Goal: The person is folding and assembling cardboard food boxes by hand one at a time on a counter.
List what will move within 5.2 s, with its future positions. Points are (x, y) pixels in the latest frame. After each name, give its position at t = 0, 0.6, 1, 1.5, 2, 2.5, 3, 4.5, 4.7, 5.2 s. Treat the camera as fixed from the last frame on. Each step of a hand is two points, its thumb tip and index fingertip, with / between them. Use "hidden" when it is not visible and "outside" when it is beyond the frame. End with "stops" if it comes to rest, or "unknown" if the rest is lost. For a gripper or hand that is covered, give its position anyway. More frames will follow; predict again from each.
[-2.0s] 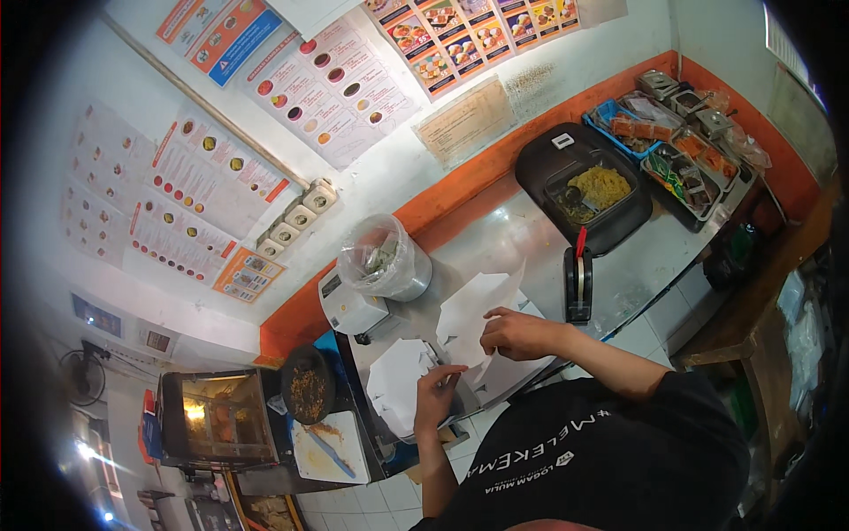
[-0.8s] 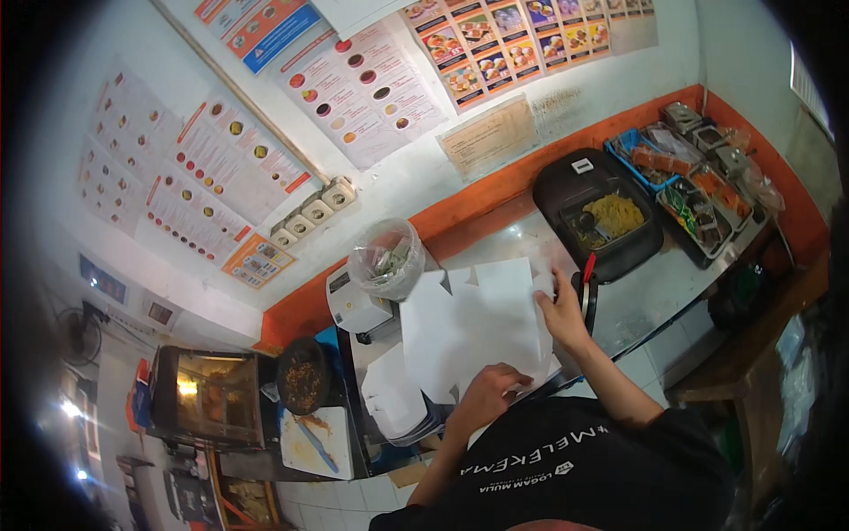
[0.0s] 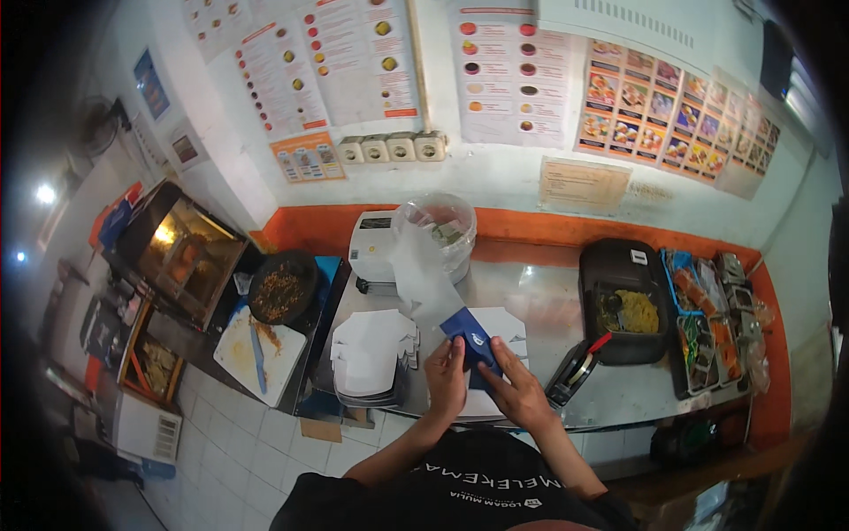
white and blue cardboard box blank: (444, 305) (389, 301) (368, 334) (368, 350) (343, 348) stops
white and blue cardboard box blank: (496, 348) (496, 348) (496, 348) (496, 348) (496, 348) (496, 348) (478, 356) (447, 366) (427, 368) (417, 367)
left hand: (461, 342)/(468, 342) (414, 383)/(423, 361) (367, 384)/(369, 378) (372, 408)/(366, 400) (335, 371)/(348, 350) (148, 419)/(189, 415) (207, 457)/(189, 410) (456, 348)/(475, 317) (440, 347)/(457, 299) (436, 349)/(443, 296)
right hand: (498, 378)/(486, 358) (446, 347)/(455, 329) (402, 365)/(403, 352) (393, 406)/(391, 389) (443, 414)/(441, 385) (477, 418)/(474, 403) (474, 395)/(477, 392) (467, 346)/(478, 322) (451, 350)/(459, 329) (460, 342)/(467, 321)

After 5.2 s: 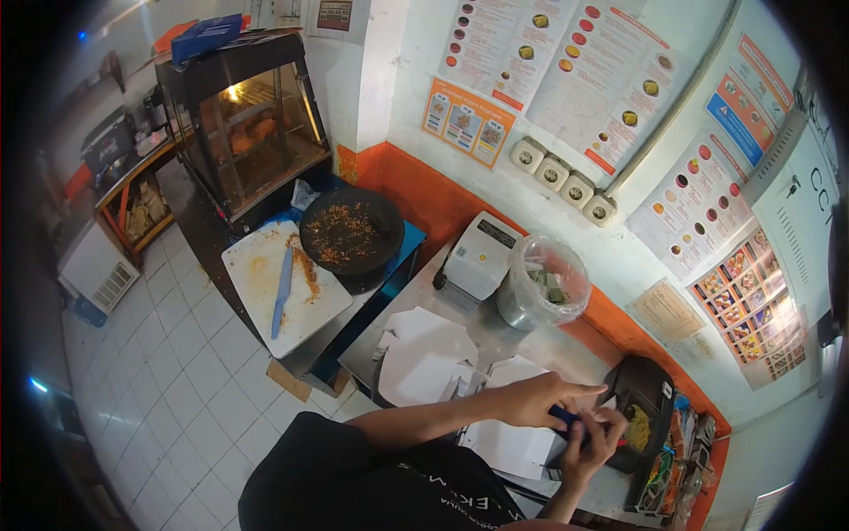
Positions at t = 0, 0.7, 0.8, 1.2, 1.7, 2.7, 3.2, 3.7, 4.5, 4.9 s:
white and blue cardboard box blank: (531, 427) (538, 365) (516, 337) (511, 335) (469, 331) (424, 358) (431, 359) stops
white and blue cardboard box blank: hidden (562, 402) (562, 402) (562, 402) (562, 402) (562, 402) (562, 402) (562, 402) (513, 407) (518, 408)
left hand: (567, 423)/(608, 386) (529, 364)/(539, 358) (527, 364)/(538, 355) (514, 358)/(528, 365) (434, 382)/(442, 370) (386, 413)/(378, 395) (405, 397)/(408, 385) (420, 401)/(421, 395) (458, 413)/(457, 406) (471, 444)/(492, 413)
right hand: (583, 422)/(597, 407) (558, 419)/(562, 399) (558, 412)/(572, 393) (530, 391)/(536, 372) (475, 390)/(494, 378) (417, 417)/(419, 411) (465, 395)/(456, 376) (571, 452)/(570, 401) (474, 445)/(475, 445) (481, 444)/(481, 441)

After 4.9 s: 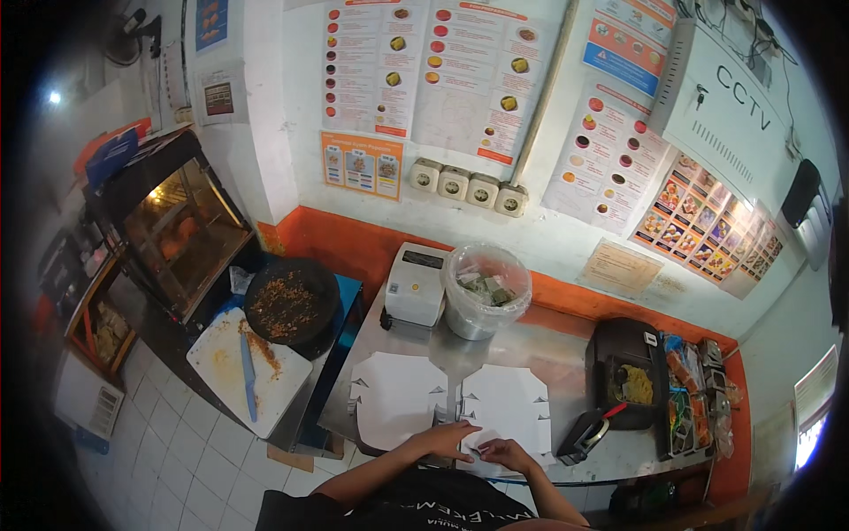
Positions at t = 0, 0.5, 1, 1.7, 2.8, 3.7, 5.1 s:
white and blue cardboard box blank: (505, 413) (510, 414) (514, 427) (511, 433) (527, 386) (470, 340) (417, 402)
left hand: (470, 462)/(480, 427) (472, 449)/(493, 412) (503, 425)/(507, 421) (526, 419)/(548, 382) (504, 393)/(515, 371) (466, 426)/(470, 385) (374, 457)/(372, 443)
right hand: (482, 458)/(481, 455) (498, 442)/(504, 439) (554, 436)/(551, 431) (543, 413)/(547, 404) (542, 421)/(543, 409) (483, 401)/(500, 382) (420, 454)/(420, 440)

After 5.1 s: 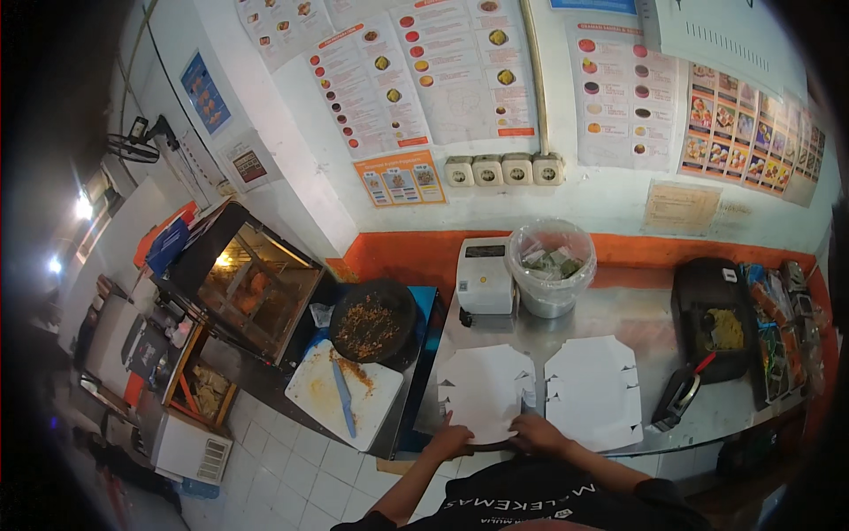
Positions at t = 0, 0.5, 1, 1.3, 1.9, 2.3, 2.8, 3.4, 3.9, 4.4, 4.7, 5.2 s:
white and blue cardboard box blank: (486, 392) (461, 399) (461, 399) (461, 399) (461, 399) (461, 399) (461, 399) (461, 399) hidden hidden hidden hidden
white and blue cardboard box blank: (593, 390) (589, 391) (578, 405) (586, 419) (567, 409) (562, 365) (506, 361) (478, 335) (485, 388) stops
left hand: (472, 452)/(470, 438) (505, 419)/(506, 393) (572, 415)/(584, 403) (588, 409)/(603, 393) (599, 426)/(627, 393) (573, 404)/(587, 375) (539, 371)/(550, 366) (537, 391)/(543, 380) (467, 438)/(469, 434) (465, 451)/(465, 444) (471, 452)/(473, 441) (506, 427)/(505, 410)
right hand: (514, 442)/(513, 428) (582, 433)/(583, 429) (626, 400)/(614, 399) (602, 407)/(600, 392) (629, 391)/(649, 355) (631, 390)/(626, 372) (579, 420)/(563, 409) (539, 395)/(551, 364) (518, 416)/(516, 404) (508, 445)/(507, 440) (518, 447)/(515, 427) (582, 428)/(584, 429)

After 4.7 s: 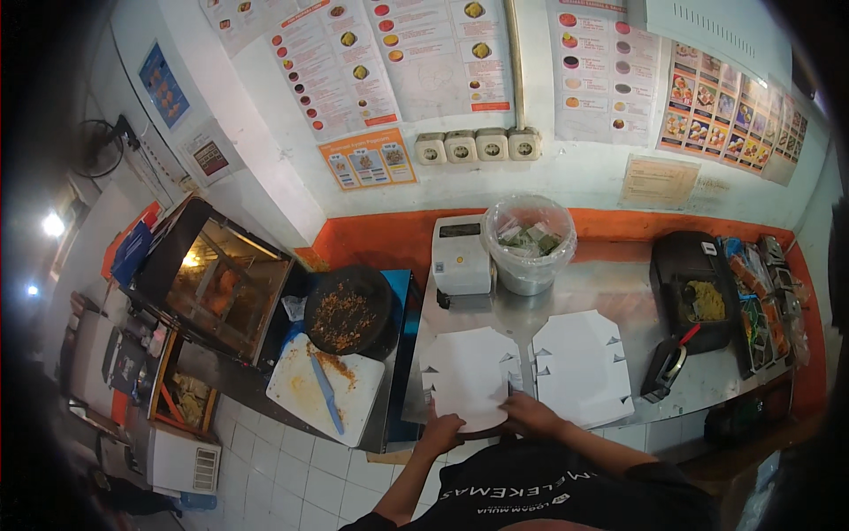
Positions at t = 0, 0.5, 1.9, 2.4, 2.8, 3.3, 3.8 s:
white and blue cardboard box blank: (581, 369) (581, 367) (580, 373) (605, 367) (580, 386) (586, 306) (490, 337)
left hand: (462, 438)/(462, 426) (496, 410)/(493, 393) (581, 362)/(590, 351) (594, 356)/(606, 332) (598, 362)/(615, 320) (593, 393)/(604, 385) (517, 334)/(526, 324)
right hand: (509, 429)/(505, 409) (572, 405)/(573, 405) (623, 364)/(624, 362) (617, 358)/(621, 339) (614, 366)/(615, 351) (652, 334)/(664, 312) (576, 365)/(579, 346)

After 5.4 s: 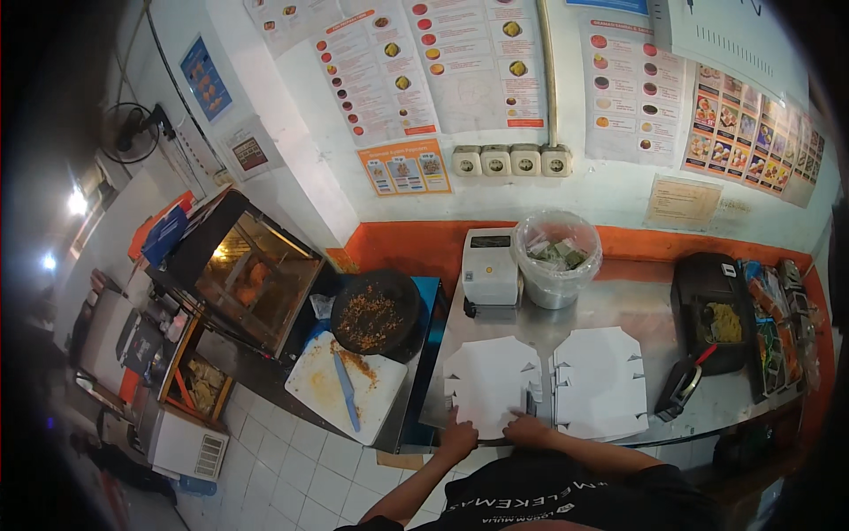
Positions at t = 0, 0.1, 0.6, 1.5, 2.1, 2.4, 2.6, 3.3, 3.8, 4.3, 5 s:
white and blue cardboard box blank: (598, 382) (598, 382) (598, 382) (625, 395) (620, 395) (605, 340) (599, 324) (553, 345) (516, 333) (491, 383) (494, 379)
left hand: (471, 439)/(467, 436) (468, 437)/(466, 435) (504, 425)/(500, 405) (606, 396)/(615, 389) (634, 383)/(638, 340) (633, 400)/(651, 385) (623, 402)/(637, 369) (583, 353)/(591, 343) (570, 358)/(575, 352) (483, 437)/(489, 428) (480, 431)/(486, 425)
right hand: (513, 437)/(514, 433) (510, 440)/(507, 433) (584, 438)/(581, 416) (662, 371)/(658, 368) (643, 383)/(643, 369) (668, 338)/(678, 312) (666, 355)/(683, 326) (634, 386)/(639, 364) (591, 371)/(595, 347) (535, 415)/(533, 394) (521, 421)/(517, 412)

